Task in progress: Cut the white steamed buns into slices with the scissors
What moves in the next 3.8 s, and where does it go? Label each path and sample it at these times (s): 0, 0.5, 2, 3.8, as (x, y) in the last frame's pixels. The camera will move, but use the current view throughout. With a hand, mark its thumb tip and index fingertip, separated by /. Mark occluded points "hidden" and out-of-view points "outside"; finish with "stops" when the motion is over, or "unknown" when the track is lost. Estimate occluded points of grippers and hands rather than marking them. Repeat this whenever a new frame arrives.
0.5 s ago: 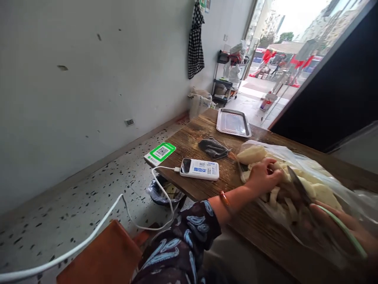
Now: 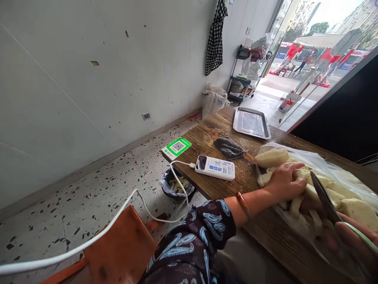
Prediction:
scissors with pale green handles: hidden (325, 220) outside (357, 199)
whole white steamed bun: (272, 158) (272, 158) (276, 153) (276, 146)
left hand: (303, 181)/(307, 166) (302, 180)/(307, 177) (287, 166)/(284, 161) (281, 144)/(275, 140)

